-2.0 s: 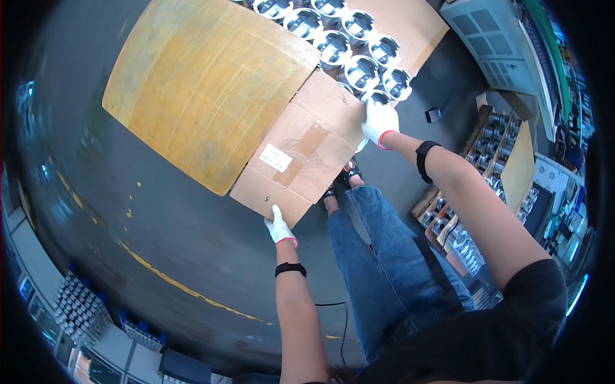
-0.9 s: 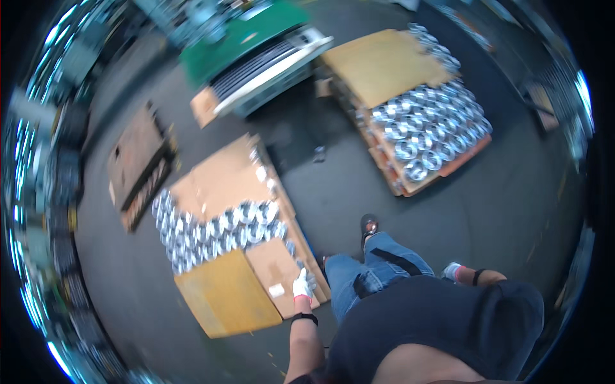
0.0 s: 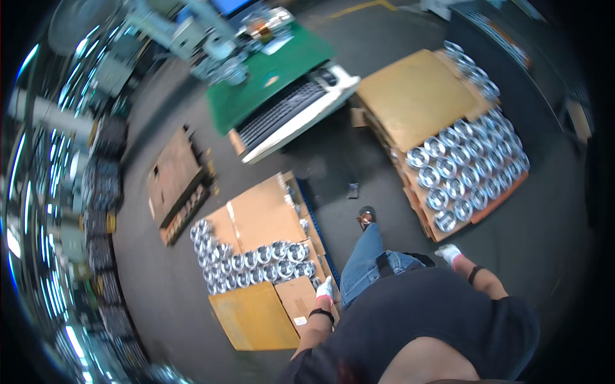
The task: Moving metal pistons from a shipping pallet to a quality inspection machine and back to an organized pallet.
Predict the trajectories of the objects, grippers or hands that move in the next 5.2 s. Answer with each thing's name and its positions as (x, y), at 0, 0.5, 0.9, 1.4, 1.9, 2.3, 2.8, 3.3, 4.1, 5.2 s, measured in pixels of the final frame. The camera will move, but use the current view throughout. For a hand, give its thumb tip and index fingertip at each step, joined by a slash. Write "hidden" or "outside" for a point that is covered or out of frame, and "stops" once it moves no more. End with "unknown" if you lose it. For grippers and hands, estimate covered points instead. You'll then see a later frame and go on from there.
metal piston: (445, 221) (445, 221) (445, 221) (445, 221) (446, 224) (457, 213) (444, 217) (422, 214) (451, 199) (316, 57)
metal piston: (437, 200) (437, 200) (437, 200) (437, 200) (437, 200) (437, 200) (437, 200) (434, 205) hidden (296, 47)
metal piston: (463, 209) (463, 209) (463, 209) (463, 209) (463, 209) (465, 212) (455, 217) (438, 226) hidden (314, 34)
left hand: (322, 273)/(327, 278) (312, 204)/(317, 209) (310, 231)/(309, 238) (353, 206)/(350, 208) (347, 210)/(344, 214) (345, 216)/(340, 222) (335, 221)/(332, 225) (325, 236)/(323, 237) (304, 285)/(306, 291) (300, 241)/(310, 246)
right hand: (434, 254)/(438, 248) (417, 206)/(421, 204) (420, 232)/(422, 234) (428, 216)/(429, 221) (433, 227)/(432, 225) (452, 218)/(457, 207) (441, 220)/(444, 208) (426, 220)/(431, 211) (446, 213)/(447, 200) (311, 49)/(301, 48)

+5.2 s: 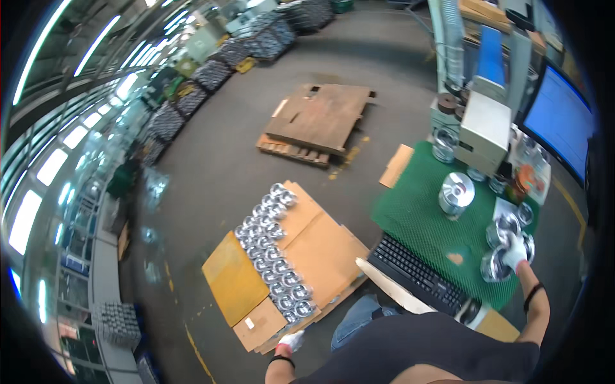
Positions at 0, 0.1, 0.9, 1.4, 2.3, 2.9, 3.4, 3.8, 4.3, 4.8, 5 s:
metal piston: (456, 194) (456, 194) (456, 194) (456, 194) (447, 190) (352, 252) (324, 255) (325, 245) (298, 229) (319, 242) (320, 241)
metal piston: (496, 266) (494, 256) (454, 279) (356, 227) (444, 308) (454, 193) (450, 187) stops
metal piston: (524, 248) (521, 235) (518, 240) stops
left hand: (303, 332)/(303, 338) (329, 313)/(327, 316) (322, 253)/(323, 253) (338, 201)/(363, 206) (448, 189)/(441, 183) (349, 257)/(345, 240) (320, 259)/(317, 247) (319, 244)/(321, 240) (298, 232)/(294, 222) (312, 240)/(316, 235) (316, 242)/(323, 236)
right hand: (506, 245)/(505, 231) (505, 250)/(509, 224) (447, 272)/(453, 273) (371, 222)/(375, 214) (458, 305)/(457, 300) (458, 189)/(461, 189) (446, 186)/(461, 166) (438, 194)/(453, 173) (444, 267)/(457, 247) (430, 278)/(445, 262) (402, 267)/(414, 257)

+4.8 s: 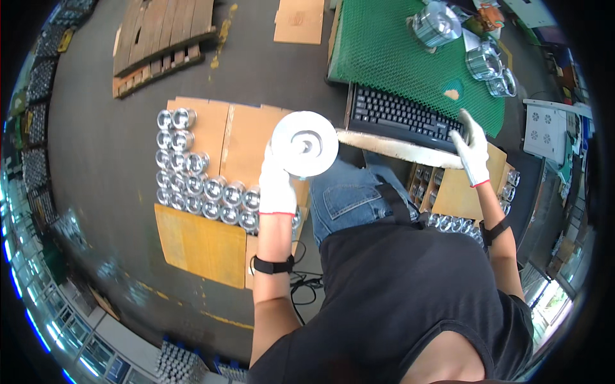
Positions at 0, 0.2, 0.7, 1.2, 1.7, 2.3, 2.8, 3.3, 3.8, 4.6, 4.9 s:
metal piston: (305, 144) (325, 144) (369, 140) (380, 13) outside stops
metal piston: (435, 25) (435, 25) (435, 25) (435, 25) (435, 25) (435, 25) (435, 25) (435, 25) (435, 25) (359, 125) (311, 146)
metal piston: (483, 62) (483, 62) (483, 62) (483, 62) (483, 62) (483, 63) (393, 125) (394, 58) (468, 145) (434, 30) (434, 29)
left hand: (288, 146)/(284, 135) (314, 148)/(311, 134) (338, 152)/(345, 136) (315, 148)/(320, 144) (329, 123)/(330, 121) (383, 104)/(382, 104) (319, 109)/(330, 111) (377, 43)/(380, 40) (418, 35)/(409, 34) (352, 135)/(323, 113) (304, 160)/(277, 144)
right hand: (455, 133)/(464, 112) (432, 131)/(432, 113) (399, 110)/(387, 116) (371, 23)/(370, 20) (390, 32)/(390, 19) (488, 77)/(485, 69) (405, 139)/(396, 125) (440, 60)/(411, 71) (471, 142)/(462, 135) (441, 25)/(442, 26) (440, 21)/(439, 20)

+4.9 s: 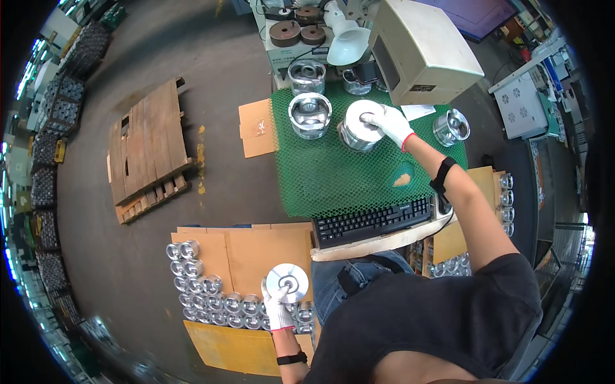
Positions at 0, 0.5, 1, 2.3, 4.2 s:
metal piston: (287, 283) (296, 277) (328, 267) (308, 159) (308, 159)
metal piston: (451, 127) (451, 127) (451, 127) (451, 127) (403, 206)
left hand: (288, 290)/(267, 278) (294, 282)/(275, 266) (315, 273)/(315, 253) (295, 256)/(300, 252) (366, 199)/(355, 183)
right hand: (363, 118)/(365, 112) (348, 140)/(354, 109) (366, 238)/(349, 238) (329, 207)/(320, 188) (410, 214)/(401, 204)

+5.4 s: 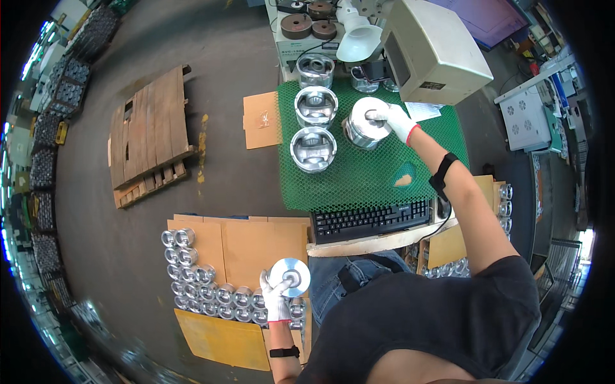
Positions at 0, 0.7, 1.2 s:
metal piston: (289, 277) (302, 259) (373, 261)
left hand: (290, 282)/(265, 269) (298, 267)/(287, 248) (358, 266)/(362, 254)
right hand: (371, 113)/(370, 109) (358, 166)/(365, 136) (390, 232)/(374, 243)

